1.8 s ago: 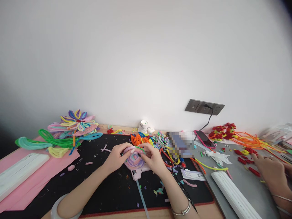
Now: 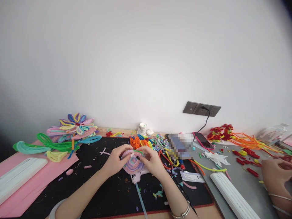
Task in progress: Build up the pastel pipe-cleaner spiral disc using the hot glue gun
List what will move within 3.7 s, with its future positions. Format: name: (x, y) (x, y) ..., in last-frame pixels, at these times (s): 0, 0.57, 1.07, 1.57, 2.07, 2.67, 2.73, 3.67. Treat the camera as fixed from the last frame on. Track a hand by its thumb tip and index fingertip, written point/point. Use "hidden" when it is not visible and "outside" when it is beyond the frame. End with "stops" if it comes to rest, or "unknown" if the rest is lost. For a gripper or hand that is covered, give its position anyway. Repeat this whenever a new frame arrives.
pastel pipe-cleaner spiral disc: (133, 162) (133, 161) (132, 153) (130, 149) (128, 147) (118, 139) (117, 139) (126, 146)
pink hot glue gun: (136, 176) (136, 176) (136, 176) (136, 176) (136, 176) (135, 170) (135, 170) (146, 152)
left hand: (132, 154)/(133, 151) (133, 155)/(134, 151) (129, 149)/(129, 145) (126, 145)/(125, 141) (125, 142)/(122, 139) (115, 137)/(111, 137) (114, 136)/(111, 136) (124, 141)/(122, 139)
right hand: (139, 157)/(136, 151) (140, 157)/(137, 151) (147, 147)/(144, 142) (149, 146)/(146, 144) (150, 145)/(149, 152) (145, 175)/(139, 164) (146, 177)/(139, 166) (146, 157)/(146, 160)

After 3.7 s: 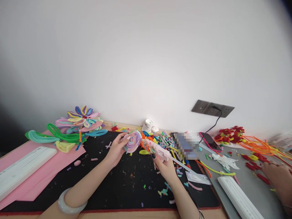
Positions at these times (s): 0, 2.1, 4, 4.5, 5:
pink hot glue gun: (158, 151) hidden (153, 155) stops

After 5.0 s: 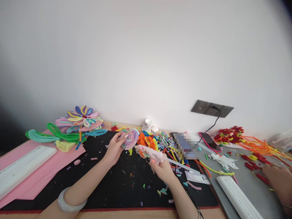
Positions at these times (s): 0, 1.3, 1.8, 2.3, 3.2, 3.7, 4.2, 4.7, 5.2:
pastel pipe-cleaner spiral disc: (130, 139) (132, 142) (132, 142) (131, 139) (131, 138) (130, 138) (130, 138) (130, 137) (124, 133)
pink hot glue gun: (152, 154) hidden hidden (153, 153) (149, 155) (151, 154) (149, 155) (149, 156) (139, 164)
left hand: (128, 136)/(126, 133) (131, 136)/(128, 135) (131, 137)/(128, 135) (128, 136)/(125, 134) (129, 136)/(125, 135) (128, 136)/(124, 136) (129, 136)/(124, 136) (127, 135)/(123, 135) (121, 131)/(117, 133)

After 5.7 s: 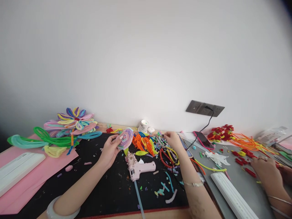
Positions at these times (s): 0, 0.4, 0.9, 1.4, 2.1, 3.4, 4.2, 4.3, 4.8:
pastel pipe-cleaner spiral disc: (126, 139) (129, 142) stops
short pink pipe-cleaner piece: hidden hidden hidden (159, 143) (160, 142) (153, 145) (153, 146) stops
left hand: (123, 137)/(119, 136) (127, 139)/(123, 138) stops

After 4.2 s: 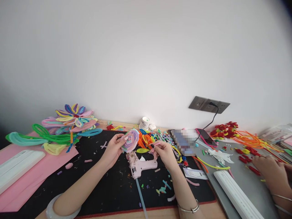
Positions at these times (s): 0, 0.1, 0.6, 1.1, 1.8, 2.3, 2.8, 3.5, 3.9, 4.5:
pastel pipe-cleaner spiral disc: (130, 141) (131, 140) (131, 141) (131, 140) (131, 141) (131, 140) (132, 141) (136, 146) stops
short pink pipe-cleaner piece: (155, 144) (155, 144) (155, 145) (155, 145) (153, 147) (153, 146) (151, 147) (149, 151) stops
left hand: (129, 138)/(124, 136) (128, 138)/(124, 136) (129, 138)/(125, 136) (129, 138)/(125, 136) (129, 138)/(125, 136) (129, 138)/(125, 136) (130, 138)/(124, 137) (133, 142)/(127, 139) stops

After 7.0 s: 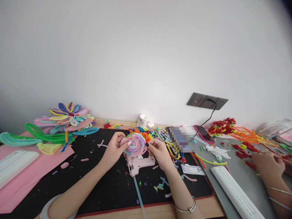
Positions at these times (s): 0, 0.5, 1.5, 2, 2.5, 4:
right hand: (146, 143)/(148, 147) (147, 142)/(148, 150) (144, 146)/(146, 153) (146, 148)/(149, 154) (145, 149)/(148, 155) (145, 149)/(146, 155)

